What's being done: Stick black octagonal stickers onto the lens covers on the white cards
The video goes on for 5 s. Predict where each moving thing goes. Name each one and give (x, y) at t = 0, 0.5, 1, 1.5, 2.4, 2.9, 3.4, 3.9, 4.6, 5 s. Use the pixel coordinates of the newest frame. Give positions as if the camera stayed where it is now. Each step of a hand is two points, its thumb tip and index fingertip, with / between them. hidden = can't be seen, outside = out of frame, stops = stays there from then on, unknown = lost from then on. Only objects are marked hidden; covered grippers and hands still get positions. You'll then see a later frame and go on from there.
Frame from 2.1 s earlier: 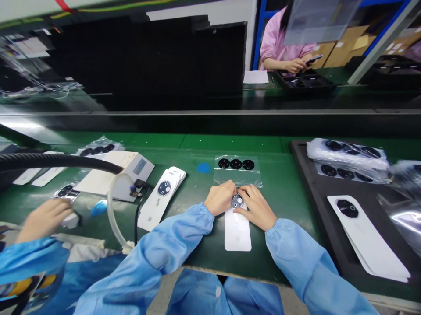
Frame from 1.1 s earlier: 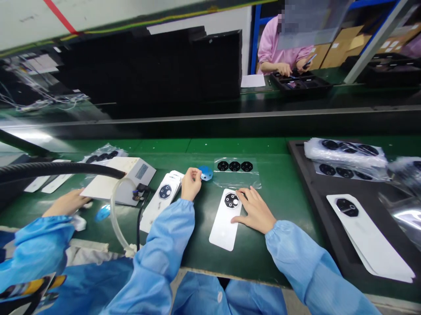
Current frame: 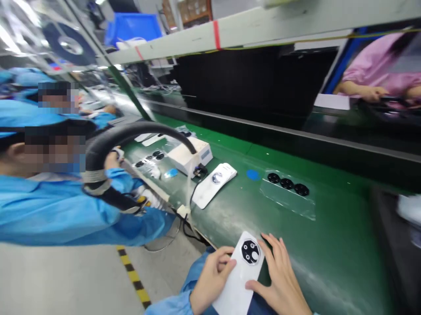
white card with lens cover: (240, 276) (148, 249) (152, 245) (233, 260) (261, 240) stops
left hand: (240, 261)/(236, 252) (141, 247)/(139, 237) (147, 241)/(145, 234) (229, 247)/(227, 238) (276, 181)/(273, 180) (277, 184)/(270, 174) (277, 182)/(284, 178) (277, 183)/(282, 179) (278, 181)/(278, 173) (266, 174)/(271, 176)
right hand: (251, 276)/(258, 241) (262, 257)/(264, 235) (263, 258)/(264, 237) (269, 255)/(267, 239) (279, 189)/(283, 177) (278, 190)/(282, 178) (278, 190)/(282, 178) (279, 190)/(282, 179) (278, 189)/(286, 176) (283, 189)/(287, 174)

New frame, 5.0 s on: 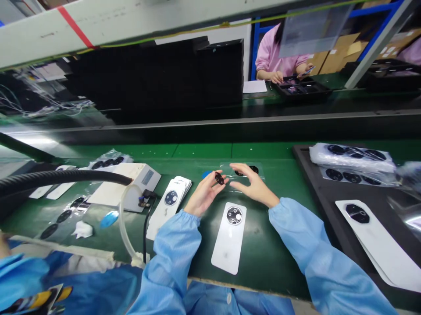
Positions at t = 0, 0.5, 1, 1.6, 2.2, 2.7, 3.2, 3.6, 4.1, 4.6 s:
black octagonal sticker: (219, 179) (221, 199) (222, 219) (232, 214) stops
left hand: (214, 172)/(221, 171) (222, 208)/(219, 189) (224, 228)/(223, 210) (233, 225)/(233, 205) stops
right hand: (231, 181)/(230, 166) (222, 211)/(220, 188) (233, 238)/(239, 204) (239, 241)/(239, 203) stops

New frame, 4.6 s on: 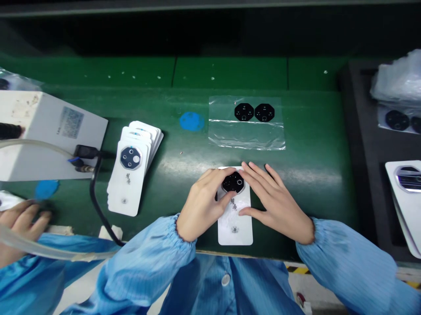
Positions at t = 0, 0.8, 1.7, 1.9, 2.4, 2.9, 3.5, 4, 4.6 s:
left hand: (233, 191)/(238, 171) (233, 191)/(237, 166) (233, 191)/(237, 162) (232, 191)/(238, 161) (231, 192)/(235, 164) stops
right hand: (237, 212)/(239, 171) (238, 211)/(242, 170) (237, 211)/(243, 166) (236, 212)/(242, 167) (238, 206)/(242, 167) (241, 204)/(232, 183) (238, 204)/(229, 180) (236, 204)/(234, 174) unknown

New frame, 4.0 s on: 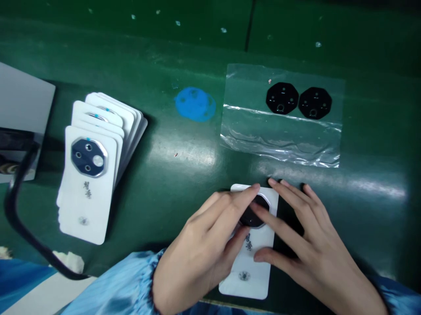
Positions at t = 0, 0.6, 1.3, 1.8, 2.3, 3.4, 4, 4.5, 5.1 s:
white card with lens cover: (249, 242) (249, 242) (249, 242) (249, 242) (249, 242) (249, 242) (254, 250) outside hidden
black octagonal sticker: (254, 211) (255, 210) (254, 211) (254, 214) (255, 214) (251, 209) (258, 222) outside hidden
left hand: (243, 225)/(260, 187) (245, 226)/(260, 188) (244, 227)/(258, 187) (246, 228)/(260, 188) (246, 226)/(258, 182) (218, 247)/(219, 217) (256, 269)/(242, 221) unknown

